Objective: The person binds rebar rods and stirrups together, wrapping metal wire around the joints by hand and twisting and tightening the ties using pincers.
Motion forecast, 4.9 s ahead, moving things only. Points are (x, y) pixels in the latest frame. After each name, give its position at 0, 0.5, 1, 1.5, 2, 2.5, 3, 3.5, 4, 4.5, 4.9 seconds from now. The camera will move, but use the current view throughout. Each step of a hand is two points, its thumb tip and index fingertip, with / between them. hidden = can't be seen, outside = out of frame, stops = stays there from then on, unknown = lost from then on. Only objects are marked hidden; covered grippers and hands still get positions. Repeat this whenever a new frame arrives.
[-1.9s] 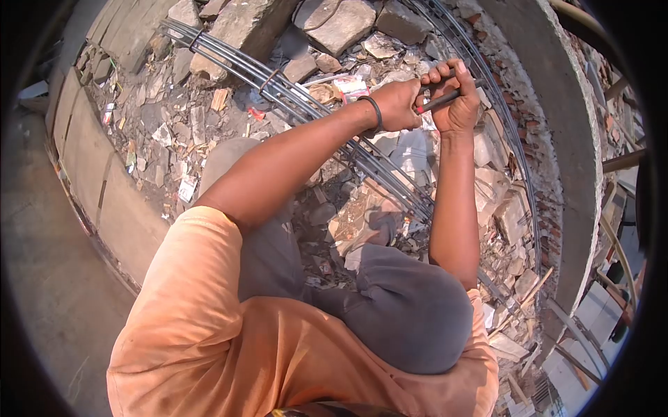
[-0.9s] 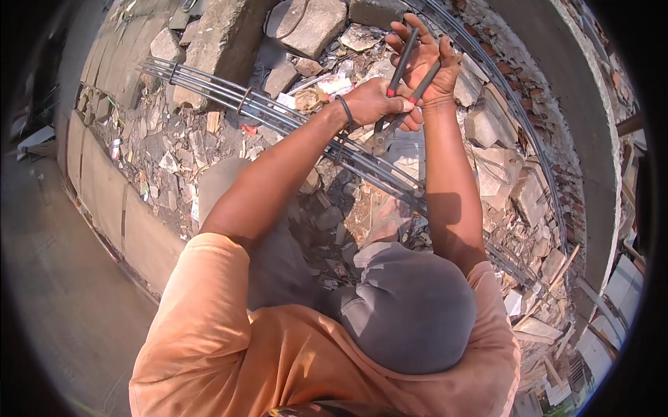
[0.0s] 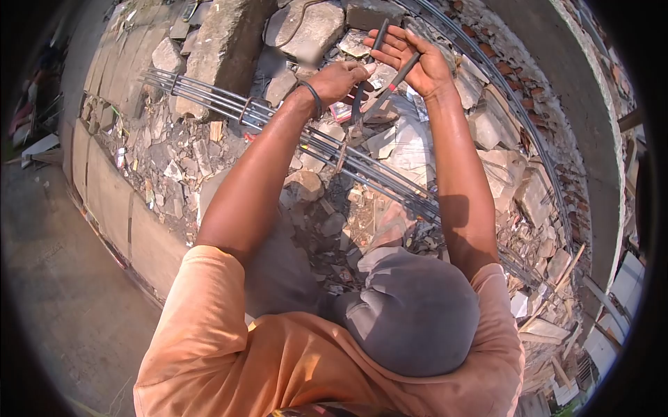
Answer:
steel pincers with black and red handles: (380, 89) (370, 87) (383, 88) (405, 129) (398, 102) (391, 90) (381, 73) (379, 82) (377, 92) (385, 79) (395, 88)
left hand: (375, 70)/(371, 82) (324, 144)/(329, 137) (325, 144)/(328, 137) (324, 145)/(322, 138) (324, 145)/(326, 135) (401, 109)/(387, 92) (397, 88)/(384, 90) (397, 79)/(392, 88) (394, 79)/(386, 89) (395, 94)/(388, 86) (399, 102)/(415, 107)
right hand: (410, 30)/(383, 28) (393, 28)/(366, 31) (416, 34)/(389, 36) (486, 107)/(457, 99) (433, 52)/(422, 57) (411, 40)/(397, 49) (398, 26)/(385, 32) (412, 18)/(373, 19) (404, 31)/(376, 34) (429, 26)/(402, 28) (462, 42)/(412, 24)

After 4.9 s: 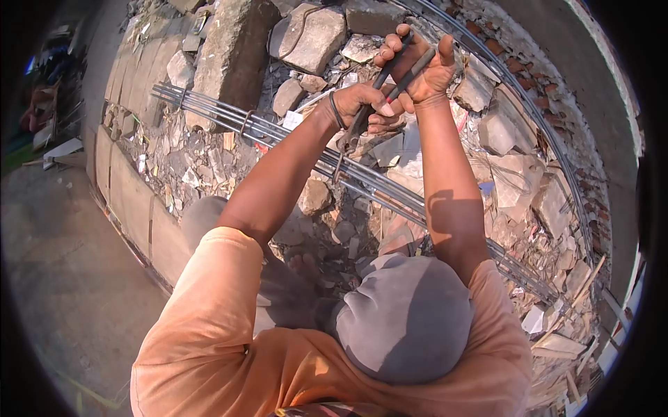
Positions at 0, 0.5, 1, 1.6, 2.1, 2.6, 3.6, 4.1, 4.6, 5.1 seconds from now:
steel pincers with black and red handles: (384, 94) (390, 100) (393, 101) (507, 309) (465, 302) hidden hidden hidden hidden hidden
short piece of tie wire: hidden hidden hidden hidden hidden (530, 228) (474, 190) (407, 153) (433, 159) (452, 202)
left hand: (389, 109)/(409, 113) (407, 121)/(390, 98) (408, 96)/(417, 109) (472, 285)/(465, 284) (469, 145)/(461, 147) (446, 164)/(440, 158) (427, 137)/(432, 152) (408, 106)/(413, 119) (427, 133)/(441, 146) (449, 184)/(456, 188)
right hand: (453, 37)/(395, 24) (428, 34)/(418, 47) (442, 48)/(411, 45) (556, 336)/(557, 316) (489, 316)/(486, 307) (528, 234)/(528, 236) (524, 212)/(513, 209) (412, 173)/(399, 171) (446, 176)/(455, 143) (431, 210)/(424, 204)

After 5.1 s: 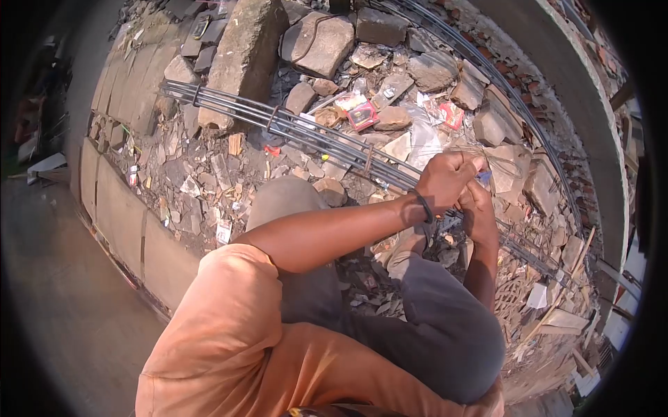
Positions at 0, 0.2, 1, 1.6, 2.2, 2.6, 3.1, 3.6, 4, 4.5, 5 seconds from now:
short piece of tie wire: (478, 175) (469, 174) (450, 118) (450, 129) (331, 121) (300, 129) (291, 124) (273, 77) (313, 96) (279, 105) (279, 105)
left hand: (477, 159)/(478, 165) (464, 136)/(473, 165) (432, 80)/(451, 95) (455, 91)/(462, 113) (231, 108)/(229, 127) (240, 101)/(247, 107) (234, 109)/(228, 123) (271, 71)/(276, 74) (245, 92)/(244, 90) (275, 121)/(267, 109) (269, 110)/(268, 106)
right hand: (464, 183)/(453, 182) (459, 185)/(445, 181) (481, 144)/(467, 134) (456, 154)/(448, 140) (345, 124)/(346, 118) (309, 128)/(311, 125) (313, 122)/(319, 122) (289, 70)/(283, 72) (334, 81)/(329, 84) (295, 107)/(289, 109) (288, 103)/(292, 104)

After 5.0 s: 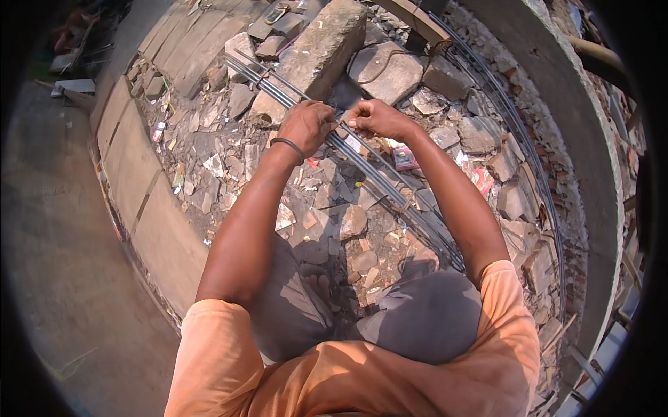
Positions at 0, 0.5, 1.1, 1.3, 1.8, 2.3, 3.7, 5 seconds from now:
left hand: (332, 125)/(332, 121) (336, 119)/(329, 118) (343, 107)/(334, 105) (347, 108)/(340, 107) (340, 104)/(339, 103) (335, 98)/(331, 97) (326, 118)/(333, 112) (334, 116)/(333, 115)
right hand: (350, 124)/(352, 126) (348, 118)/(353, 115) (348, 117)/(352, 123) (346, 120)/(354, 123) (344, 129)/(344, 112) (342, 127)/(343, 118) (353, 111)/(348, 111) (352, 110)/(361, 112)

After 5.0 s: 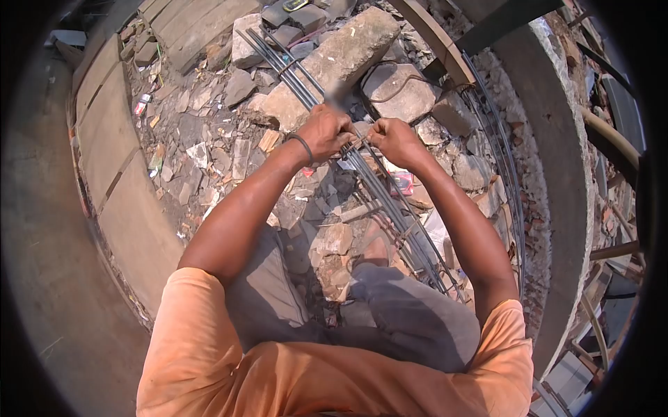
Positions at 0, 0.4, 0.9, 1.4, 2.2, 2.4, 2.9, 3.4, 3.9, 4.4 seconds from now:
steel pincers with black and red handles: hidden hidden hidden hidden (398, 354) (398, 354) (400, 366) (494, 277) (441, 175) (393, 101)
rebar rod bundle with stirrups: (405, 229) (405, 226) (407, 226) (410, 230) (388, 212) (388, 207) (389, 207) stops
left hand: (352, 138)/(349, 136) (364, 145)/(366, 134) (363, 147)/(364, 136) (362, 143)/(366, 137) (373, 134)/(359, 132) (376, 134)/(361, 131) (373, 131)/(360, 121) (507, 251)/(508, 223) (405, 163)/(404, 157) (388, 133)/(395, 131)
right hand: (369, 135)/(377, 139) (373, 136)/(374, 143) (372, 127)/(372, 128) (382, 141)/(384, 148) (405, 354)/(415, 348) (406, 354)/(417, 348) (409, 374)/(412, 373) (475, 270)/(482, 246) (440, 187)/(438, 173) (419, 91)/(386, 78)

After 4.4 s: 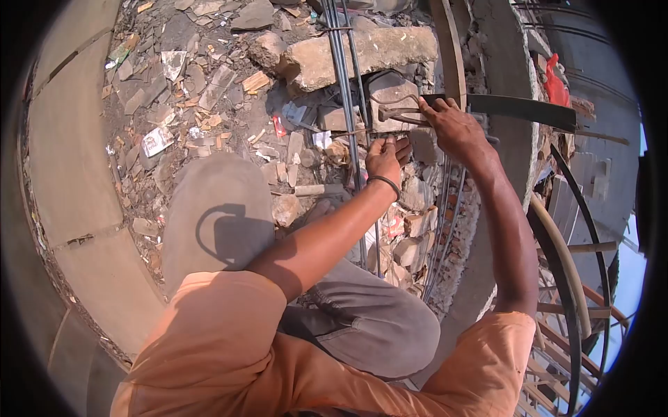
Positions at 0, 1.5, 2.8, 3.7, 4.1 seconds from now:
steel pincers with black and red handles: (417, 116) (413, 139) (414, 132) (402, 162) (411, 169)
short piece of tie wire: (374, 132) (360, 131) (364, 131) (362, 130) (356, 130)
left hand: (390, 136)/(395, 137) (380, 110)/(406, 125) (389, 110)/(411, 122) (389, 136)/(392, 146) (396, 133)/(399, 149)
right hand: (444, 122)/(423, 96) (429, 149)/(427, 125) (431, 139)/(428, 123) (398, 177)/(403, 170) (399, 172)/(409, 183)

